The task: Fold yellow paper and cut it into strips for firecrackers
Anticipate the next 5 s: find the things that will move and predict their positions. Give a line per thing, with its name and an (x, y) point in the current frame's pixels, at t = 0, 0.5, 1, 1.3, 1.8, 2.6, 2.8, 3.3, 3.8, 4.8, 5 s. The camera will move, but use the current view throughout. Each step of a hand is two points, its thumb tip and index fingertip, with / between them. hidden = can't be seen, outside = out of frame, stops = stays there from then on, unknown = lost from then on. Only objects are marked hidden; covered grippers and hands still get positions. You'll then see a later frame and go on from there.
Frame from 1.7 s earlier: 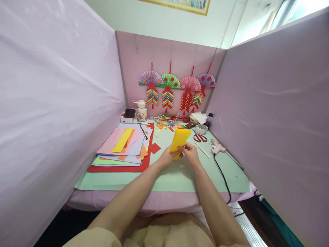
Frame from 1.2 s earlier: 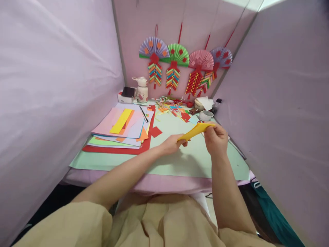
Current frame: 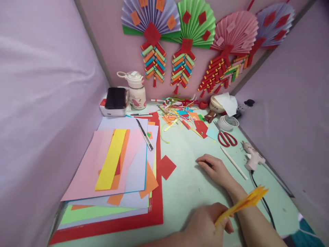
yellow paper strip: (243, 204) (251, 220) (203, 179) (194, 160) (195, 155) (191, 157) (197, 159) (199, 162) (204, 163) (222, 149) (216, 151)
stack of yellow paper strips: (243, 206) (254, 228) (212, 198) (202, 171) (204, 167) (198, 170) (205, 172) (209, 179) (216, 180) (182, 158) (183, 154)
red paper square: (166, 167) (166, 167) (181, 155) (208, 171) (196, 174) (194, 173) (197, 176) (200, 180) (202, 181) (206, 162) (205, 162)
left hand: (226, 218)/(232, 226) (230, 227)/(234, 233) (214, 195)/(214, 190) (185, 152)/(207, 167) (205, 166)/(206, 166) (200, 165)/(200, 162) (204, 169)/(202, 166) (209, 175)/(204, 170) (213, 182)/(206, 173) (186, 152)/(185, 151) (185, 149)/(178, 142)
right hand: (200, 163)/(197, 164) (188, 164)/(182, 160) (193, 155)/(195, 153) (217, 169)/(216, 163) (204, 168)/(206, 157) (202, 175)/(200, 162) (205, 171)/(203, 162) (227, 175)/(229, 160) (243, 181)/(263, 154) (218, 165)/(222, 146) (217, 166)/(219, 147)

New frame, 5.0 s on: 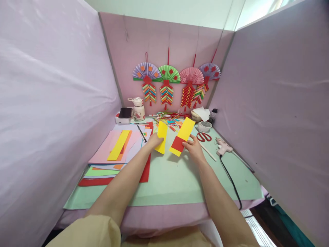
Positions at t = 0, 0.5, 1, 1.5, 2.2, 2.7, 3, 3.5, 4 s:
yellow paper strip: (184, 134) (177, 139) (177, 138) (178, 137) (178, 141) (170, 134) (169, 133) (172, 139) (171, 141)
red paper square: (178, 144) (176, 151) (176, 152) (176, 152) (176, 152) (176, 149) (176, 148) (176, 152) (177, 152)
left hand: (166, 137)/(162, 134) (173, 149)/(173, 149) (172, 152)/(172, 151) (172, 153)/(172, 152) (172, 153)/(172, 152) (177, 153)/(173, 148) (176, 152)/(169, 149) (177, 155)/(174, 151) (176, 155)/(172, 151)
right hand: (183, 142)/(188, 134) (180, 148)/(180, 137) (180, 151)/(177, 149) (180, 152)/(179, 152) (180, 154)/(176, 150) (187, 142)/(187, 144) (186, 141)/(184, 150) (180, 152)/(184, 156) (181, 152)/(184, 154)

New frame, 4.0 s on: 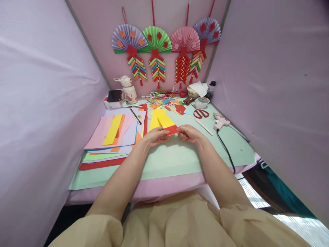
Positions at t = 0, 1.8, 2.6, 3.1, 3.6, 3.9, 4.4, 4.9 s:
yellow paper strip: (165, 120) (173, 120) (173, 121) (159, 109) (160, 111) (160, 111) (162, 112) (172, 117)
left hand: (171, 133)/(166, 131) (169, 132)/(168, 133) (169, 131)/(167, 135) (167, 126)/(165, 129) (167, 126)/(165, 129) (167, 126)/(165, 130) (168, 127)/(166, 131) (169, 131)/(171, 133)
right hand: (176, 130)/(179, 132) (175, 131)/(173, 130) (175, 131)/(175, 131) (184, 121)/(180, 120) (182, 121)/(179, 121) (182, 121)/(178, 121) (180, 121)/(184, 127) (176, 130)/(175, 130)

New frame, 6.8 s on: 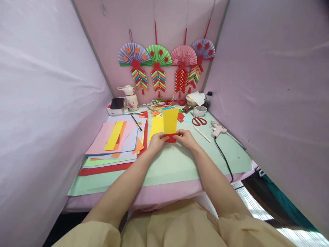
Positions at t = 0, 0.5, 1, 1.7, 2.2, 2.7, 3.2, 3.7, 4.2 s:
yellow paper strip: (170, 123) (172, 124) (173, 125) (185, 158) (184, 161) (182, 164) stops
left hand: (169, 137)/(170, 137) (173, 140)/(171, 140) (171, 139)/(169, 141) (168, 143)/(173, 142) (167, 147)/(174, 147) (168, 148)/(173, 149) (165, 152)/(172, 148) (164, 153)/(172, 148) (168, 153)/(173, 148)
right hand: (174, 137)/(174, 137) (175, 136)/(177, 138) (175, 137)/(179, 138) (180, 144)/(178, 143) (182, 147)/(177, 149) (182, 147)/(177, 148) (181, 146)/(177, 146) (182, 148)/(177, 148) (183, 150)/(176, 148)

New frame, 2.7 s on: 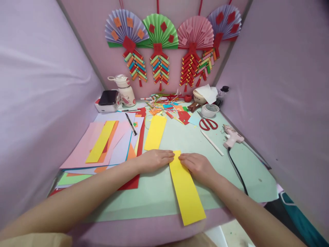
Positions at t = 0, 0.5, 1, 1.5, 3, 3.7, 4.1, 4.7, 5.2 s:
yellow paper strip: (185, 187) (184, 188) (183, 185) (184, 187) (176, 147) stops
left hand: (168, 162)/(174, 162) (163, 169)/(174, 162) (163, 170)/(173, 163) (167, 171)/(174, 162) (170, 164)/(168, 157) stops

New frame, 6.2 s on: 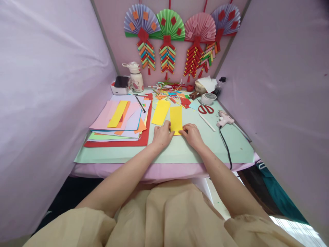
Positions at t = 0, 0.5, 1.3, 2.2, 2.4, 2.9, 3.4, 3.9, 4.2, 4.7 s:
yellow paper strip: (176, 120) (177, 120) (176, 120) (176, 121) (176, 120) (175, 123) (175, 124) (173, 117) (174, 109) (179, 116)
left hand: (173, 132)/(172, 126) (175, 133)/(172, 126) (175, 132)/(172, 126) (175, 133)/(171, 127) (175, 133)/(171, 127) (174, 133)/(173, 127) (177, 134)/(173, 131) (171, 122)/(174, 123) (165, 112)/(166, 112) (167, 120)/(166, 119)
right hand: (180, 130)/(183, 134) (181, 130)/(183, 134) (181, 131)/(183, 134) (180, 131)/(182, 134) (180, 131)/(182, 134) (180, 131)/(183, 132) (183, 128)/(183, 131) (186, 125)/(184, 128) (175, 121)/(176, 119) (173, 119)/(175, 118)

